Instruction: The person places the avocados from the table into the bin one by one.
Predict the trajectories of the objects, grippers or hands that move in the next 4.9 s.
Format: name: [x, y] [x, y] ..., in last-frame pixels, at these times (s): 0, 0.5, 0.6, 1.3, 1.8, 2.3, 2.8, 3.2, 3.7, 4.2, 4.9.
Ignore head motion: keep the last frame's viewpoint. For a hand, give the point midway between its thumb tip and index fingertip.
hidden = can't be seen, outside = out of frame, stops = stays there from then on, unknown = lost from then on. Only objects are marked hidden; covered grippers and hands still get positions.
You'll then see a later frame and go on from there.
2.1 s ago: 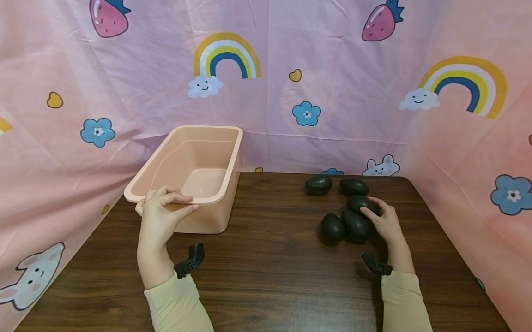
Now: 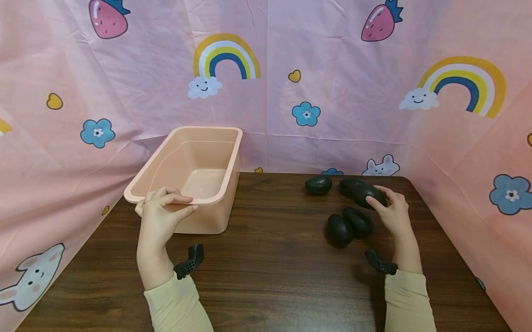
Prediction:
dark green avocado: [370, 196] [371, 195] [371, 195] [368, 192] [367, 189] [354, 189] [345, 181] [336, 178] [322, 176] [307, 172] [289, 169]
right hand: [363, 192] [363, 190] [362, 189] [359, 187] [360, 185] [346, 184] [339, 176] [329, 174] [315, 172] [299, 168] [280, 165]

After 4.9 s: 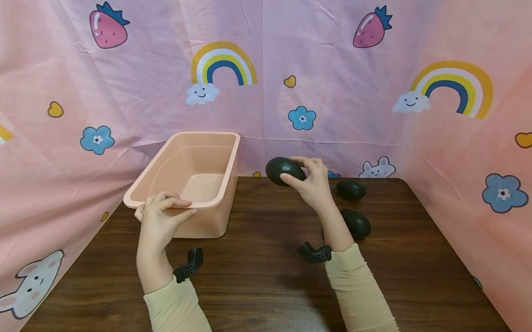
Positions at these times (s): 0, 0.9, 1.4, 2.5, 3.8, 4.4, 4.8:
dark green avocado: [285, 172] [268, 173] [255, 174] [226, 177] [207, 179] [206, 180] [209, 185]
right hand: [277, 168] [259, 168] [246, 170] [217, 172] [198, 173] stops

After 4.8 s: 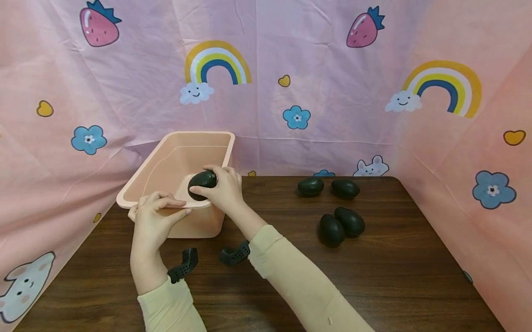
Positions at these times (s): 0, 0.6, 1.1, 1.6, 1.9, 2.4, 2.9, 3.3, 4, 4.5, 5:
right hand: [189, 176] [191, 174] [194, 177] [200, 178] [204, 178] [213, 178] [223, 179] unknown

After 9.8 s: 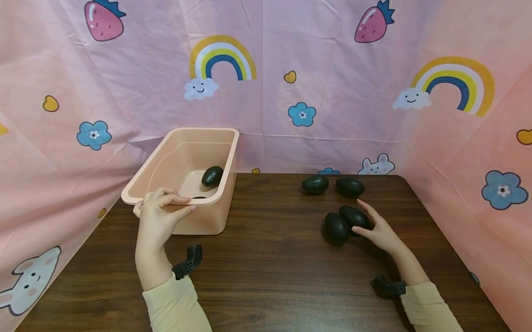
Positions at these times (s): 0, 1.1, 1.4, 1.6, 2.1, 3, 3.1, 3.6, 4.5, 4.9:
dark green avocado: [355, 220] [355, 219] [355, 220] [356, 220] [357, 220] [358, 217] [359, 216] [358, 215] [356, 211] [354, 209]

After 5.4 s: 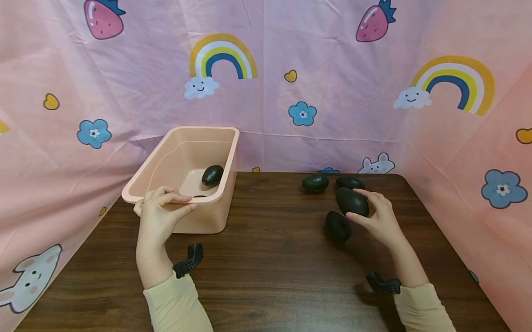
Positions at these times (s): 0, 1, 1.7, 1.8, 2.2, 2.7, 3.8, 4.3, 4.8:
dark green avocado: [352, 203] [333, 192] [320, 189] [319, 188] [309, 187] [302, 183] [281, 174] [272, 172] [264, 173]
right hand: [342, 202] [322, 190] [310, 188] [309, 187] [299, 185] [290, 182] [270, 173] [262, 172] [252, 172]

